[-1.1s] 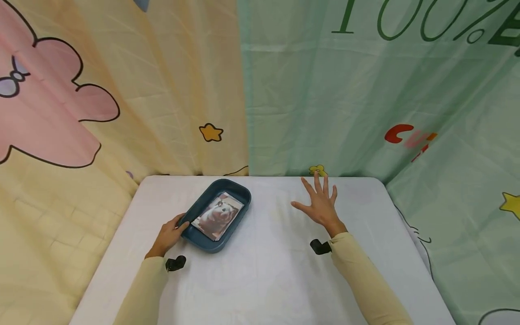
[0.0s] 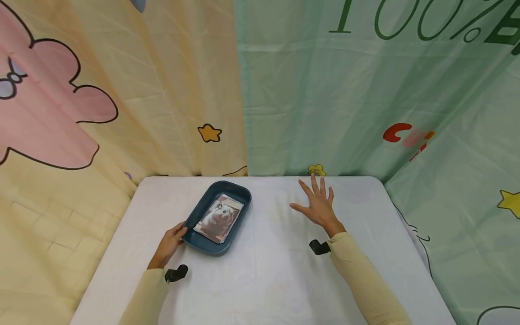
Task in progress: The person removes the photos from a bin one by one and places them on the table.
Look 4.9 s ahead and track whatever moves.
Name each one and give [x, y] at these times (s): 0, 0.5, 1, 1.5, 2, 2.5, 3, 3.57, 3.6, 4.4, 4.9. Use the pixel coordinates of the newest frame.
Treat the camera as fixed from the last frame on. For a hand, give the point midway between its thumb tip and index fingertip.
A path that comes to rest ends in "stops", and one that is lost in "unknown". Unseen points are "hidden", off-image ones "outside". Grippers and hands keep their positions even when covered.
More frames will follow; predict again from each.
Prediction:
dark blue plastic bin: [218, 218] [222, 220] [227, 224] [231, 228] [238, 233] stops
fluffy white animal photo: [219, 218] [222, 221] [227, 225] [231, 229] [238, 234] [239, 236] [240, 236] [240, 236] [240, 236] [239, 236] [237, 247]
left hand: [184, 225] [190, 233] [198, 240] [204, 248] [213, 255] [216, 255] [220, 250] stops

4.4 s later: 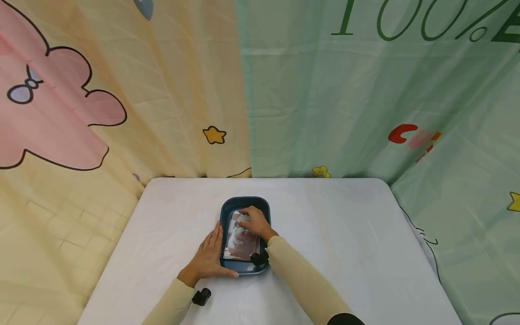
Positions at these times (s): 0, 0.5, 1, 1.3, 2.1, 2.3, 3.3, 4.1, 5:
fluffy white animal photo: [243, 237] [241, 247] [242, 249] [241, 249] [241, 250] [241, 250] [244, 244] [255, 225] [246, 248]
right hand: [236, 219] [236, 231] [235, 236] [235, 233] [233, 233] [234, 233] [243, 226] [257, 206] [239, 232]

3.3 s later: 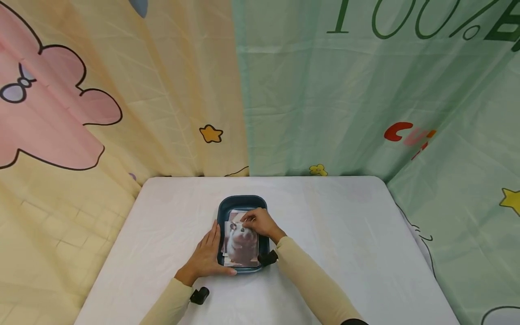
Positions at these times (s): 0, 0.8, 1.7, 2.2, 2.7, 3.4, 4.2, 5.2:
fluffy white animal photo: [241, 243] [252, 224] [243, 246] [244, 245] [249, 225] [291, 202] [291, 209] [292, 210]
right hand: [240, 224] [254, 204] [236, 230] [238, 228] [253, 207] [295, 186] [296, 192] [251, 208]

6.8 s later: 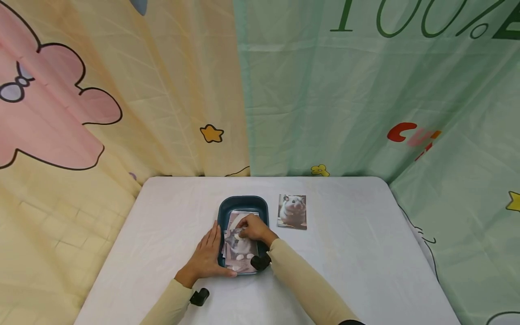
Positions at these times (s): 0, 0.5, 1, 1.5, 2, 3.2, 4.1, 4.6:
gray and white cat photo: [241, 249] [240, 250] [243, 244] [258, 230] [274, 216] [325, 211] [326, 215] [326, 215]
right hand: [235, 234] [235, 235] [244, 227] [259, 212] [276, 199] [330, 195] [310, 199] [274, 202]

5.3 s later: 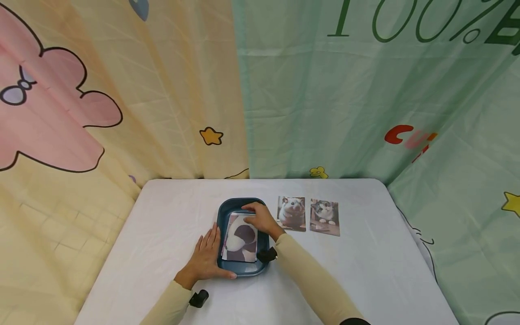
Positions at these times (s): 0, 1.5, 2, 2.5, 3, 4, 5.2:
panda photo: [241, 237] [240, 249] [239, 251] [239, 250] [240, 248] [289, 212] [364, 225]
right hand: [241, 214] [234, 228] [235, 227] [237, 231] [237, 226] [297, 194] [372, 208]

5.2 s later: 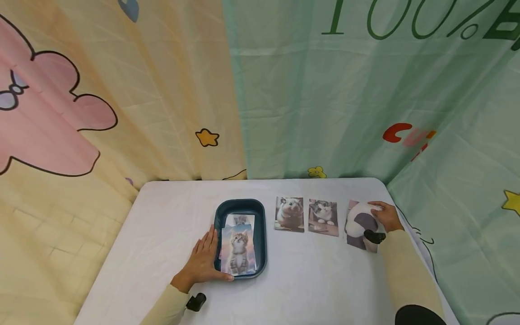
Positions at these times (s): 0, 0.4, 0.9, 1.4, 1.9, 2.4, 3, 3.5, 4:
right hand: [371, 208] [371, 204] [333, 200] [293, 202] [258, 210] [237, 219] [233, 232] [234, 230] [241, 222]

